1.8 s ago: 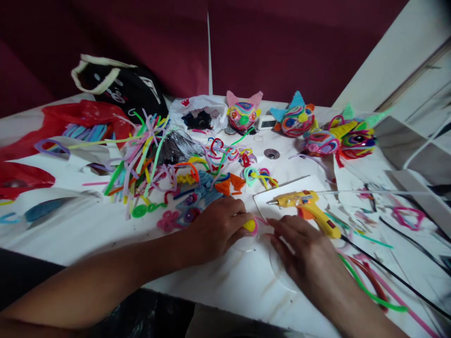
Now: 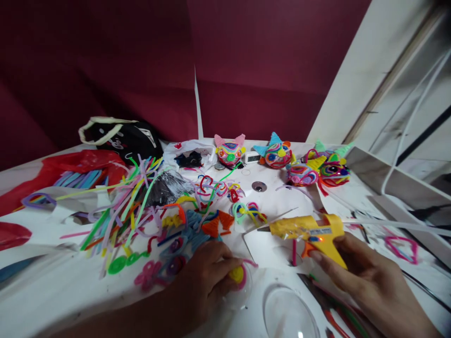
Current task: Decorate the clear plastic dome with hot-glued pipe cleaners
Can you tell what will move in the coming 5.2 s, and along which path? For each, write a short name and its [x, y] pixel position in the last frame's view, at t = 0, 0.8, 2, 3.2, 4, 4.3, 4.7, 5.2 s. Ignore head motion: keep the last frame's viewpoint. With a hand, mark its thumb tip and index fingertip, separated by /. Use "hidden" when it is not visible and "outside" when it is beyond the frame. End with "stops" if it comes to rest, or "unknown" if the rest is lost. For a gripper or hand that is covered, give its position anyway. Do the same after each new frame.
yellow hot glue gun: [319, 230] [320, 269] [308, 270] [303, 269] [300, 267] [307, 270] [316, 278] [314, 276]
left hand: [235, 281]/[248, 265] [237, 279]/[243, 261] [238, 277]/[242, 254] stops
right hand: [316, 255]/[323, 253] [311, 276]/[311, 292] [295, 284]/[305, 295] [289, 288]/[293, 290] [292, 285]/[290, 284] [297, 293]/[295, 289] [308, 297]/[301, 285] unknown

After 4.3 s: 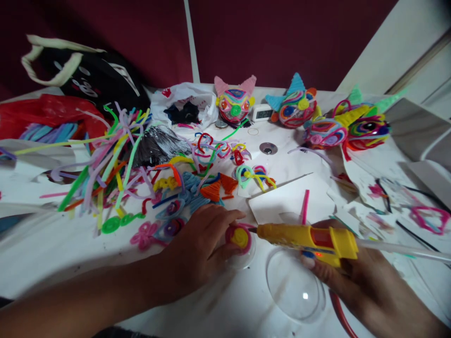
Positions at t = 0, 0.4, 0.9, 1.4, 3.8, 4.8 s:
yellow hot glue gun: [322, 240] [329, 248] [329, 247] [328, 245] [333, 211] [302, 209]
right hand: [306, 261]/[302, 256] [316, 264]/[308, 252] unknown

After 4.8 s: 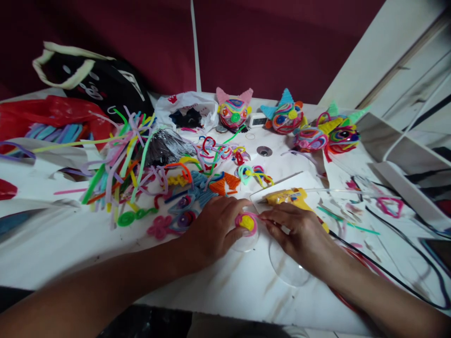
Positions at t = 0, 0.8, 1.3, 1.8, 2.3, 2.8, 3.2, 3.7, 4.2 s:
left hand: [250, 228]/[254, 207] [251, 229]/[255, 216] [246, 227]/[254, 222] [240, 224]/[251, 219] [244, 234]/[246, 219] [246, 231]/[249, 220] [246, 232]/[250, 222] [247, 231]/[250, 223] [246, 231]/[254, 221]
right hand: [267, 221]/[257, 223] [262, 232]/[253, 235] [241, 240]/[251, 239] [245, 238]/[251, 231] [251, 238]/[245, 226] [253, 237]/[250, 225] [255, 239]/[250, 233] [259, 238]/[252, 237] [257, 238]/[248, 228]

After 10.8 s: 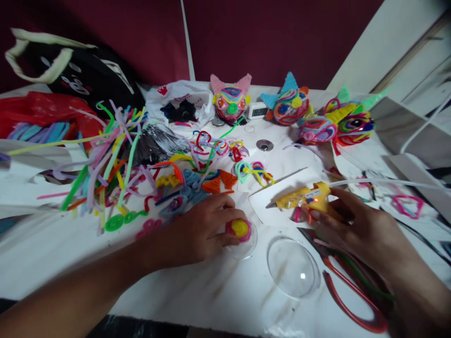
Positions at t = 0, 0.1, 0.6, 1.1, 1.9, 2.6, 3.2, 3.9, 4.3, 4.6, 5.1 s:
clear dome with yellow and pink pipe cleaner coil: [240, 234] [240, 234] [240, 237] [239, 239] [239, 242] [240, 244] [244, 242] stops
left hand: [241, 239]/[248, 224] [242, 241]/[249, 225] [245, 245]/[249, 229] [242, 246]/[248, 230] [242, 251]/[251, 234] [241, 245]/[252, 239] [238, 235]/[254, 234] [235, 233]/[259, 234] [234, 233]/[259, 234] [238, 235]/[257, 232] [236, 240]/[255, 228]
right hand: [315, 211]/[323, 194] [315, 213]/[317, 200] [267, 253]/[249, 236] [252, 251]/[248, 247] [253, 249]/[248, 242] [257, 246]/[247, 240] [257, 243]/[246, 240] [250, 242]/[248, 241] [254, 242]/[249, 243] [253, 247]/[249, 243] [255, 247]/[251, 244]

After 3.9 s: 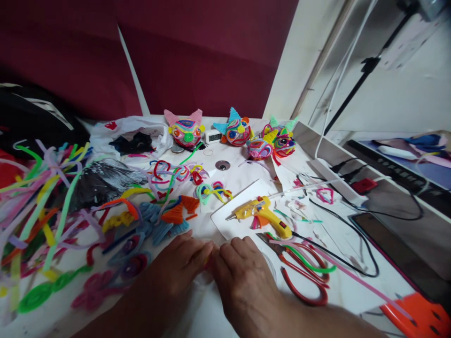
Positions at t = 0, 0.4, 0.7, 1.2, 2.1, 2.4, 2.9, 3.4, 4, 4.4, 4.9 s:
clear dome with yellow and pink pipe cleaner coil: [207, 267] [206, 267] [207, 266] [207, 266] [212, 278] [211, 283] hidden hidden hidden hidden hidden
left hand: [198, 260]/[222, 254] [193, 261]/[216, 254] [200, 262]/[218, 253] [199, 267]/[216, 250] [212, 293]/[216, 254] [217, 303]/[215, 257] [220, 299]/[216, 254] [232, 309]/[216, 254] [237, 322]/[216, 258] [238, 325]/[217, 258] [243, 335]/[224, 263]
right hand: [214, 265]/[212, 264] [218, 264]/[213, 266] [218, 269]/[214, 267] [219, 269]/[215, 266] [225, 271]/[214, 275] [227, 275]/[212, 272] [229, 274]/[213, 278] [230, 276]/[216, 283] [227, 288]/[216, 290] [224, 296]/[217, 285] [153, 282]/[146, 276]

